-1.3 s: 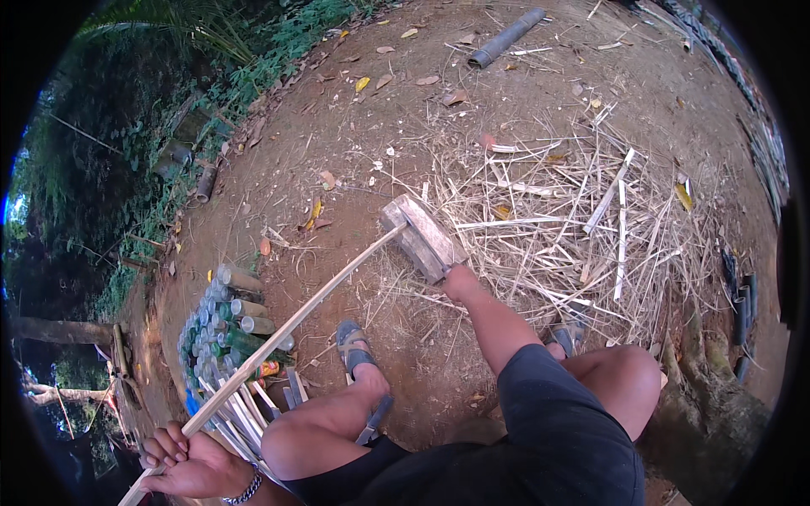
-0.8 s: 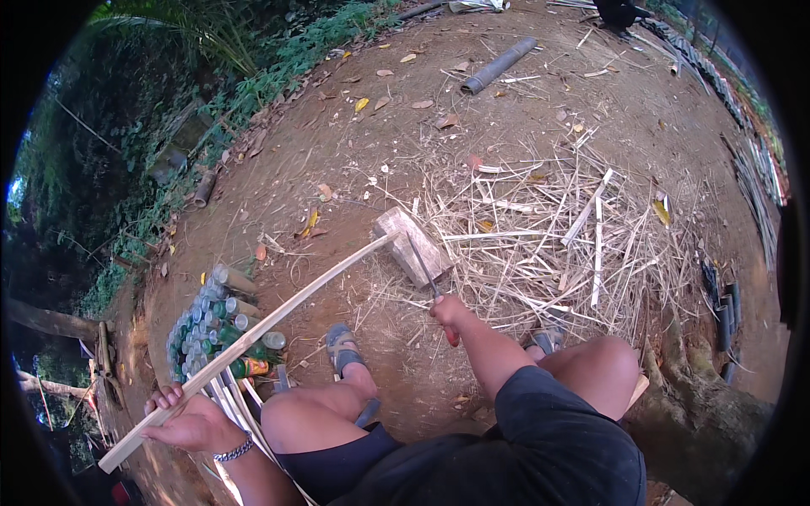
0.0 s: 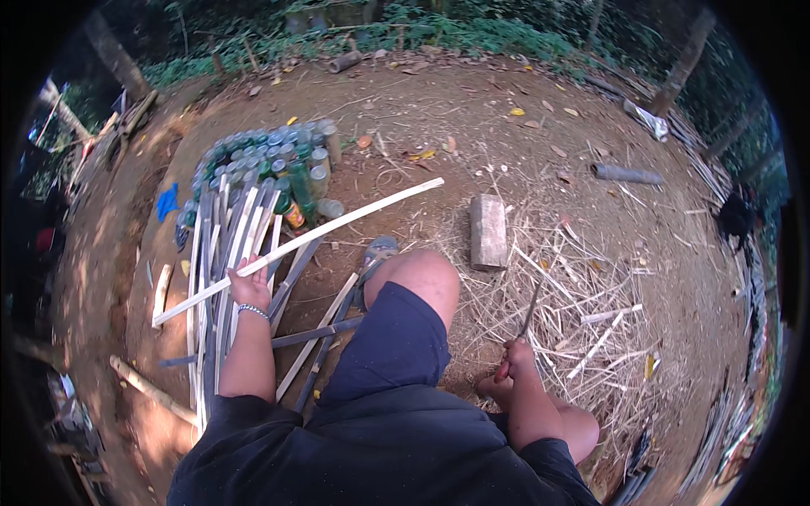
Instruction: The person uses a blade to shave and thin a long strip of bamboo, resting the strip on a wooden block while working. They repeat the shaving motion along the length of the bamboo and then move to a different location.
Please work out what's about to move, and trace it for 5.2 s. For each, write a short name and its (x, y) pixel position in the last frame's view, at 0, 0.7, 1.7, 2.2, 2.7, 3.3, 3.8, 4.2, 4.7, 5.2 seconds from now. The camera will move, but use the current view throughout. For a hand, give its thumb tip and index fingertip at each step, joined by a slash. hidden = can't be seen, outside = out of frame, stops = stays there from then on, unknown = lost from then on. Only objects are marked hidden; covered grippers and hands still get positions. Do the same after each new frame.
machete with red handle: (524, 329) (516, 327) (602, 333) (572, 329) (473, 332) (592, 315) (606, 359) (625, 409) (643, 345) (658, 275)
left hand: (227, 270)/(246, 259) (195, 352)/(210, 359) (362, 322)/(334, 290) (353, 279)/(328, 273) (366, 274)/(340, 284) (374, 317)/(341, 313) (538, 194)/(521, 224) (468, 60)/(478, 86) (424, 96)/(417, 108) (553, 90)/(544, 93)
right hand: (508, 341)/(506, 344) (506, 341)/(503, 347) (592, 332)/(591, 333) (561, 332)/(559, 336) (478, 349)/(477, 357) (593, 316)/(585, 325) (605, 375)/(598, 377) (615, 429)/(609, 438) (638, 354)/(633, 362) (658, 275)/(658, 284)

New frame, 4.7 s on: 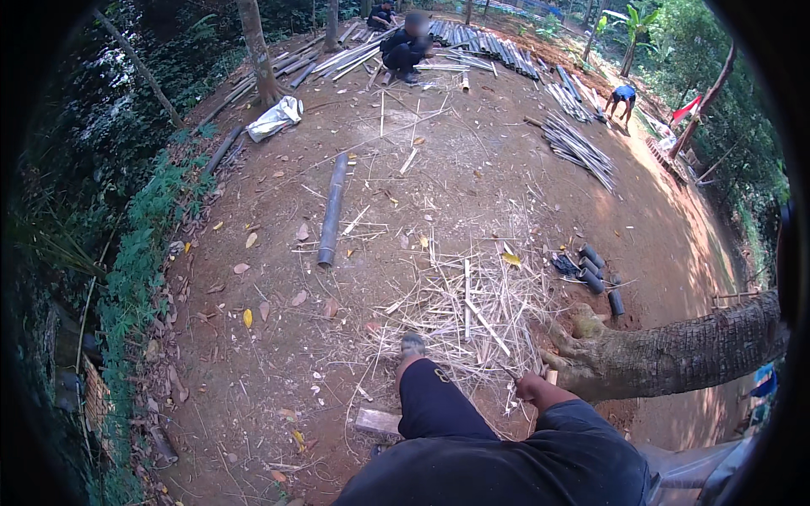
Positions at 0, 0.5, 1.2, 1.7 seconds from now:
machete with red handle: (515, 377) (465, 309) (466, 334) (452, 325)
left hand: (306, 489)/(313, 491) (283, 366)/(282, 369) (325, 269)/(322, 275) (316, 265)/(322, 275)
right hand: (520, 392)/(522, 389) (469, 322)/(474, 320) (461, 352)/(468, 351) (447, 335)/(458, 338)

